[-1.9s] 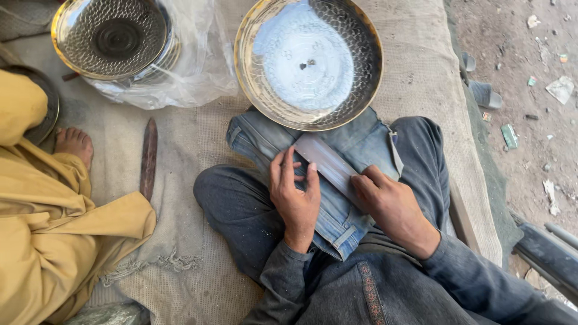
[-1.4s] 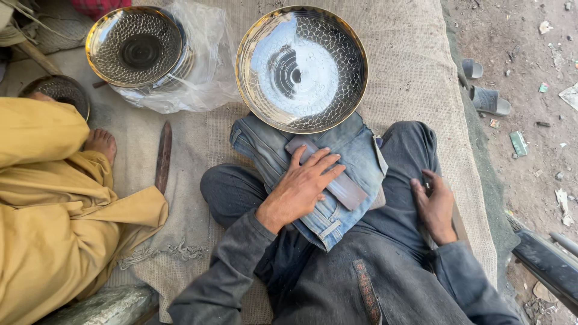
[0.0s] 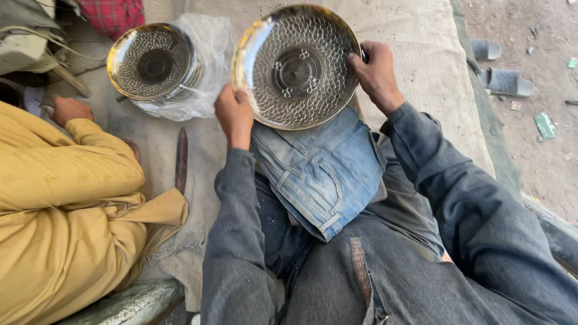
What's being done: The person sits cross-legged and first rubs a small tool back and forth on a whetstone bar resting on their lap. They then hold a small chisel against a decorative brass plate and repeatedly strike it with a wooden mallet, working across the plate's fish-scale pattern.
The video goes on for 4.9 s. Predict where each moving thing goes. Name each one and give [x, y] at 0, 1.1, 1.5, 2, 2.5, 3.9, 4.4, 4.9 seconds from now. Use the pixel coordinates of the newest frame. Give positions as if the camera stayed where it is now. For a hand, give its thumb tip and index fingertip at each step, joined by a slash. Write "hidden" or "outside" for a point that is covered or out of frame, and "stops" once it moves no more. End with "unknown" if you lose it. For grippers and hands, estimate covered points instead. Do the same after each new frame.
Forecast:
patterned brass plate: [297, 68] [320, 155] stops
small metal chisel: hidden [317, 166] [306, 151] [315, 154] [330, 154] [343, 155] [356, 163] [361, 178]
wooden mallet stick: [464, 211] [464, 211] [465, 205] [482, 160] [405, 132] [410, 137] [413, 186] [428, 203]
left hand: [240, 79]/[238, 80] [317, 163]/[326, 164] [317, 156]/[307, 143] [325, 159]/[318, 149] [339, 165]/[329, 146] [349, 169]/[348, 147] [355, 174]/[364, 154] [353, 186]/[370, 175]
right hand: [343, 46]/[345, 54] [380, 187]/[364, 182] [446, 217]/[478, 210] [456, 169]/[470, 163] [419, 162]/[414, 115] [413, 172]/[417, 122] [417, 215]/[421, 173] [421, 217]/[445, 187]

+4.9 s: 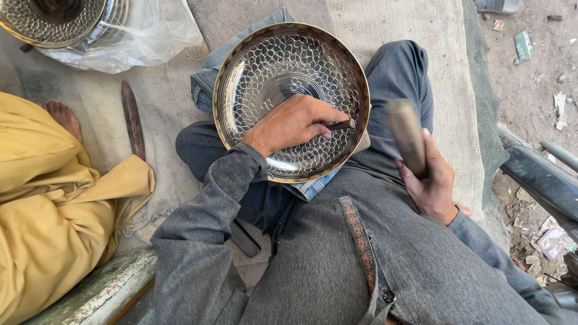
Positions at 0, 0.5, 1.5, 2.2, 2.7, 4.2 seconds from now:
small metal chisel: [340, 125] [329, 108] [315, 101] [286, 112] [292, 109] [327, 116]
wooden mallet stick: [411, 147] [409, 121] [390, 76] [398, 75] [381, 75] [401, 136]
left hand: [331, 135]/[350, 121] [327, 121]/[339, 101] [320, 117]/[320, 93] [300, 117]/[286, 108] [305, 117]/[293, 102] [323, 126]/[338, 105]
right hand: [402, 161]/[430, 128] [397, 147]/[427, 106] [391, 115]/[402, 57] [374, 102]/[340, 69] [373, 102]/[343, 49] [392, 158]/[416, 120]

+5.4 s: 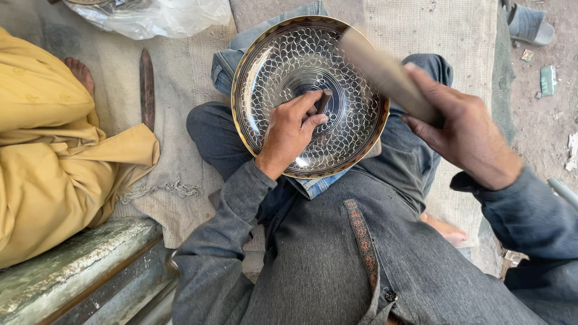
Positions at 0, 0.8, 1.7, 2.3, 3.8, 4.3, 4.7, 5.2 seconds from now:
small metal chisel: [322, 101] [290, 118] [269, 141] [318, 100] [354, 107] [352, 103] [345, 101] [324, 98]
wooden mallet stick: [402, 86] [376, 73] [392, 53] [412, 62] [426, 145] [429, 108] [435, 108] [417, 66]
left hand: [328, 117]/[327, 94] [307, 119]/[292, 124] [283, 137]/[264, 130] [329, 111]/[317, 88] [350, 123]/[363, 102] [350, 120]/[361, 93] [348, 116]/[351, 87] [334, 112]/[325, 89]
right hand: [406, 124]/[409, 66] [339, 103]/[304, 61] [389, 92]/[404, 59] [409, 100]/[419, 37] [409, 170]/[444, 129] [416, 136]/[442, 90] [418, 130]/[426, 79] [417, 98]/[391, 56]

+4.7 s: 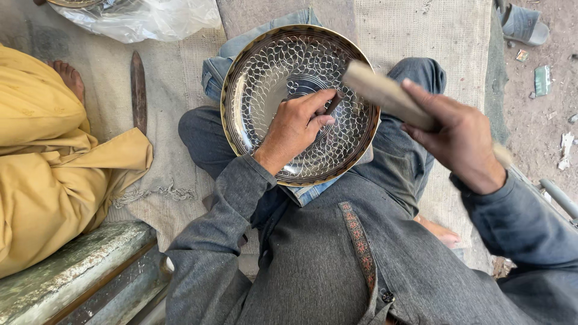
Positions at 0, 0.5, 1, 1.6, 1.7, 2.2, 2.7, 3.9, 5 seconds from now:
small metal chisel: [332, 105] [312, 102] [298, 113] [313, 107] [321, 109] [344, 125] [337, 112] [330, 110] [288, 123]
wooden mallet stick: [420, 112] [402, 71] [427, 73] [390, 79] [430, 103] [416, 149] [414, 149] [415, 101] [412, 84]
left hand: [336, 119]/[338, 91] [322, 116]/[313, 92] [315, 119]/[299, 108] [324, 119]/[313, 96] [330, 123]/[326, 98] [340, 137]/[355, 118] [336, 129]/[345, 107] [332, 126]/[336, 100] [306, 123]/[291, 129]
right hand: [405, 133]/[411, 83] [402, 102]/[376, 61] [379, 85]/[335, 57] [393, 119]/[375, 67] [404, 125]/[394, 76] [396, 174]/[427, 133] [398, 171]/[429, 132] [398, 141]/[412, 91] [358, 106]/[312, 79]

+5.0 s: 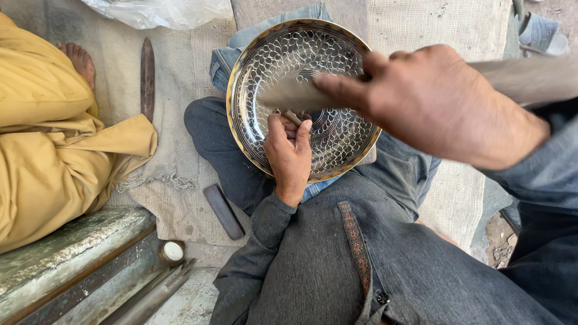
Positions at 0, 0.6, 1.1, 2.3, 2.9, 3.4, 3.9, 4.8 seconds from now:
small metal chisel: [293, 118] [264, 117] [301, 139] [345, 100] [347, 104] [347, 104] [351, 107] [346, 76]
wooden mallet stick: [420, 86] [393, 98] [389, 76] [425, 88] [417, 117] [434, 120] [436, 123] [439, 141]
left hand: [310, 119]/[295, 124] [279, 120]/[265, 114] [313, 144]/[305, 133] [344, 117]/[351, 90] [343, 121]/[354, 96] [344, 119]/[356, 95] [345, 122]/[360, 99] [345, 92]/[355, 71]
right hand: [364, 104]/[319, 74] [378, 137]/[393, 72] [385, 114]/[400, 70] [400, 129]/[428, 72] [401, 143]/[431, 97] [410, 147]/[452, 105] [404, 155]/[436, 111] [413, 150]/[452, 115]

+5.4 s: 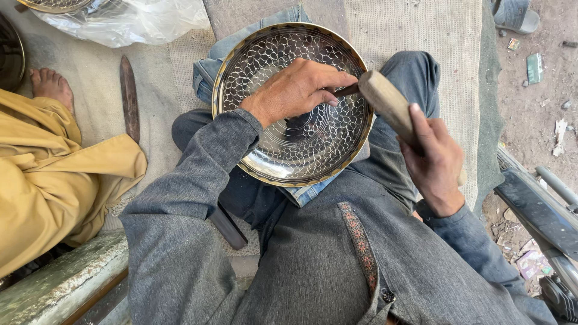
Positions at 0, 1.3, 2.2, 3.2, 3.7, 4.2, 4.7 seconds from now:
small metal chisel: [346, 91] [290, 82] [324, 71] [352, 104] [344, 90] [315, 76] [292, 88]
wooden mallet stick: [408, 125] [422, 44] [410, 60] [403, 138] [429, 116] [416, 76] [412, 59]
left hand: [340, 101]/[359, 83] [308, 88]/[292, 81] [329, 90]/[327, 57] [342, 111]/[365, 97] [338, 104]/[354, 82] [323, 95]/[316, 68] [309, 97]/[292, 86]
right hand: [400, 140]/[425, 106] [355, 66]/[331, 30] [408, 95]/[414, 36] [396, 162]/[428, 128] [402, 143]/[439, 99] [397, 96]/[384, 47] [363, 85]/[335, 33]

